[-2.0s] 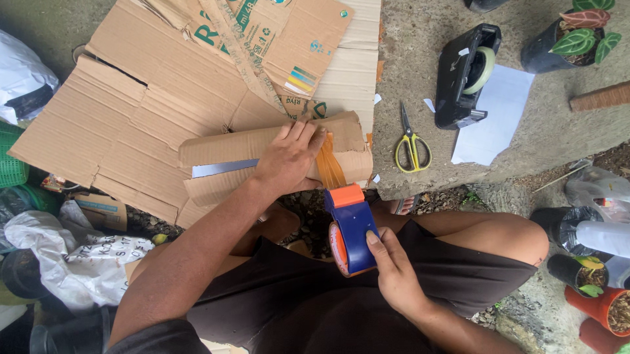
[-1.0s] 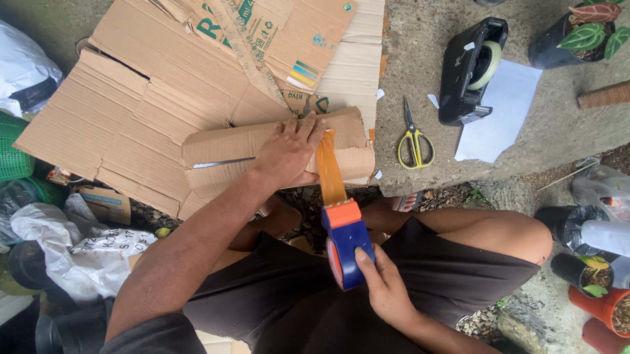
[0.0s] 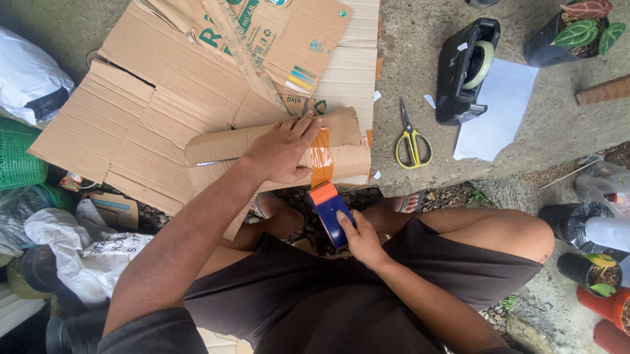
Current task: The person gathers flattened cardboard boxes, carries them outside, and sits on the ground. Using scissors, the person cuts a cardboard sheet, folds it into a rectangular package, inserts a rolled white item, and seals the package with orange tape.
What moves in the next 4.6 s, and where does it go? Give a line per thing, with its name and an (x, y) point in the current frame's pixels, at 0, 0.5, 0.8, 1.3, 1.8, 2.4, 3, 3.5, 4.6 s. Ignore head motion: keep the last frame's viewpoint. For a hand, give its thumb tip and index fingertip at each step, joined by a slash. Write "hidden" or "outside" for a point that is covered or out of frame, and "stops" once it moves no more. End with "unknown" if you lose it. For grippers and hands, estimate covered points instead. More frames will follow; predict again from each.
rolled cardboard package: (278, 152) (278, 154) (275, 140) (275, 136) (272, 136) (276, 136) (277, 137) (277, 140) (272, 96)
orange and blue tape gun: (332, 214) (330, 214) (329, 199) (327, 191) (332, 203) (338, 201) (341, 193) (338, 201) (377, 221)
left hand: (306, 172)/(318, 117) (330, 190)/(316, 120) (329, 153)/(313, 103) (307, 145)/(322, 108) (308, 155)/(320, 105) (303, 163)/(324, 105) (323, 160)/(327, 102) (328, 159)/(325, 100) (302, 145)/(325, 130)
right hand: (334, 204)/(333, 215) (330, 204)/(330, 218) (334, 190)/(331, 201) (334, 182)/(327, 186) (339, 197)/(335, 209) (348, 181)/(342, 187) (345, 163)/(343, 186) (343, 177)/(341, 204) (397, 207)/(379, 211)

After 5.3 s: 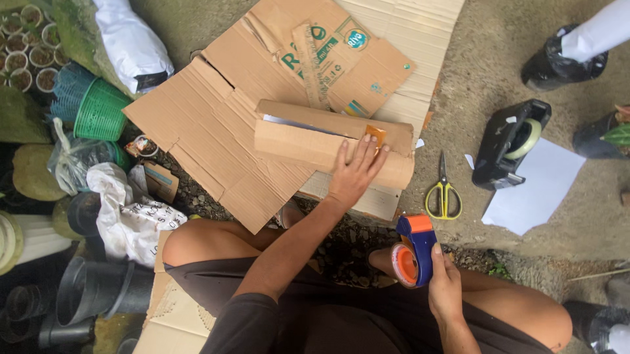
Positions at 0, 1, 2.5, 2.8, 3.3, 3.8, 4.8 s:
rolled cardboard package: (334, 144) (334, 128) (334, 128) (334, 128) (336, 134) (337, 138) (350, 150)
orange and blue tape gun: (414, 251) (402, 223) (333, 103) (326, 121) (327, 133) (323, 141) (325, 158)
left hand: (371, 167)/(387, 145) (306, 156)/(308, 144) (316, 53)/(314, 52) (313, 88)/(307, 85) (311, 96)/(297, 66) (310, 99)/(287, 82) (315, 115)/(311, 110)
right hand: (440, 246)/(423, 243) (384, 246)/(409, 232) (335, 86)/(340, 99) (329, 99)/(330, 108) (334, 114)/(332, 125) (332, 128)/(328, 137) (331, 152)/(327, 162)

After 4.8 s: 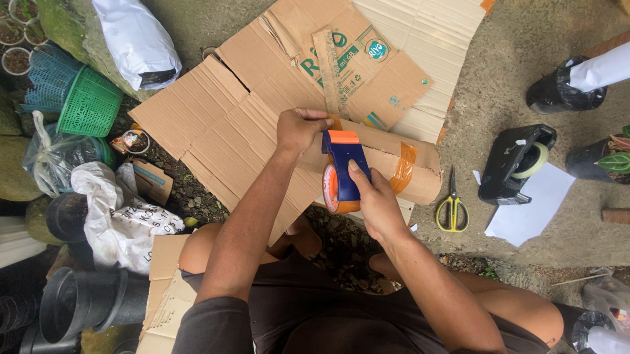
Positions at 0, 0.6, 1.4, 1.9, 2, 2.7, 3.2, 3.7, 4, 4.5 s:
rolled cardboard package: (368, 162) (368, 162) (364, 153) (361, 151) (362, 145) (337, 135) (319, 140) (335, 113) (392, 181) (419, 166)
orange and blue tape gun: (345, 170) (352, 207) (369, 256) (391, 264) (403, 261) (455, 279) (461, 254) (459, 156) (502, 182) (502, 182)
left hand: (330, 122)/(325, 117) (328, 127)/(324, 120) (332, 157)/(299, 97) (310, 174)/(296, 114) (315, 173)/(277, 126) (388, 141)/(342, 153) (341, 184)/(338, 157) (356, 198)/(335, 158) (370, 216)/(351, 169) (386, 217)/(364, 150)
right hand: (355, 166)/(345, 173) (370, 185)/(359, 199) (381, 233)/(366, 239) (404, 251)/(390, 258) (415, 256)/(402, 257) (454, 282)/(447, 279) (444, 257)/(449, 259) (427, 162)/(450, 151) (474, 192)/(469, 153) (446, 171)/(472, 151)

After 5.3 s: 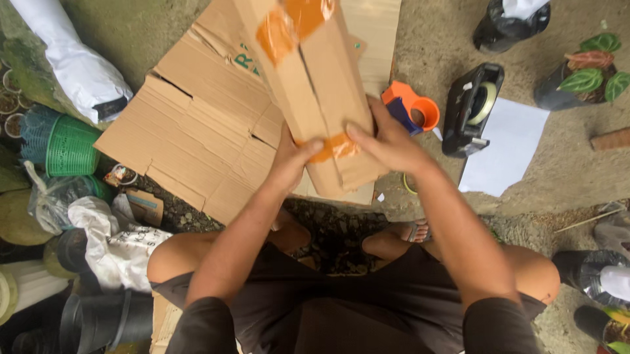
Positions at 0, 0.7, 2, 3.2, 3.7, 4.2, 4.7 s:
rolled cardboard package: (315, 84) (293, 84) (321, 76) (321, 73) (321, 69) (324, 73) (325, 74)
orange and blue tape gun: (411, 110) (411, 110) (412, 106) (367, 214) (356, 181) (358, 185) (366, 211)
left hand: (324, 144)/(300, 111) (261, 99)/(299, 87) (332, 118)/(296, 92) (349, 156)/(348, 151) (342, 131)/(337, 117) (350, 140)/(358, 129) (348, 138)/(357, 132)
right hand: (349, 130)/(359, 99) (329, 130)/(346, 67) (396, 114)/(415, 106) (368, 229)/(371, 224) (358, 186)/(354, 182) (360, 189)/(357, 188) (370, 213)/(367, 215)

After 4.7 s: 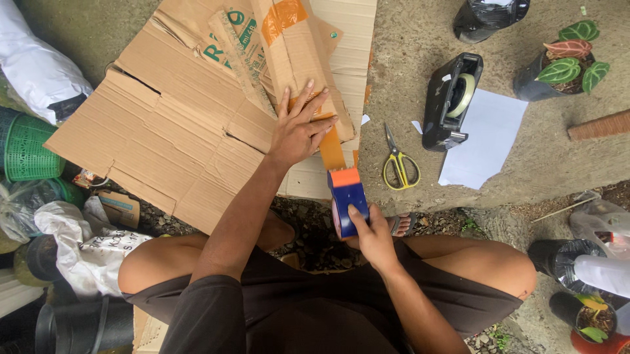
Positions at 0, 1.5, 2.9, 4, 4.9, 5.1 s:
rolled cardboard package: (300, 61) (314, 64) (219, 84) (228, 117) (232, 138) (218, 127)
orange and blue tape gun: (348, 204) (345, 183) (402, 254) (411, 228) (383, 202) (389, 196)
left hand: (328, 129)/(337, 123) (333, 104)/(312, 92) (214, 157)/(238, 118) (239, 207)/(282, 143) (240, 242)/(292, 172) (241, 241)/(291, 169)
right hand: (352, 206)/(349, 208) (346, 179)/(348, 185) (405, 291)/(431, 273) (417, 270)/(443, 248) (372, 230)/(402, 223) (372, 220)/(402, 220)

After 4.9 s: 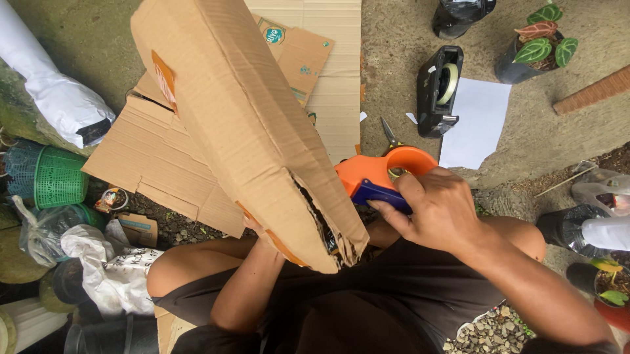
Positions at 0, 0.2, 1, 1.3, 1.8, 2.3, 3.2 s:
rolled cardboard package: (246, 128) (234, 119) (220, 126) (201, 130) (204, 137) (219, 123) (325, 112)
orange and blue tape gun: (387, 179) (392, 173) (405, 173) (403, 175) (403, 180) (398, 172) (448, 172)
left hand: (259, 223)/(300, 161) (260, 223)/(299, 159) (276, 216)/(321, 159) (282, 215)/(333, 161) (267, 223)/(318, 167) (275, 217)/(328, 162) (279, 234)/(345, 190)
right hand: (379, 202)/(406, 192) (378, 194)/(405, 189) (395, 198)/(424, 189) (392, 202)/(423, 192) (388, 206)/(419, 193) (383, 204)/(411, 186) (453, 182)/(461, 181)

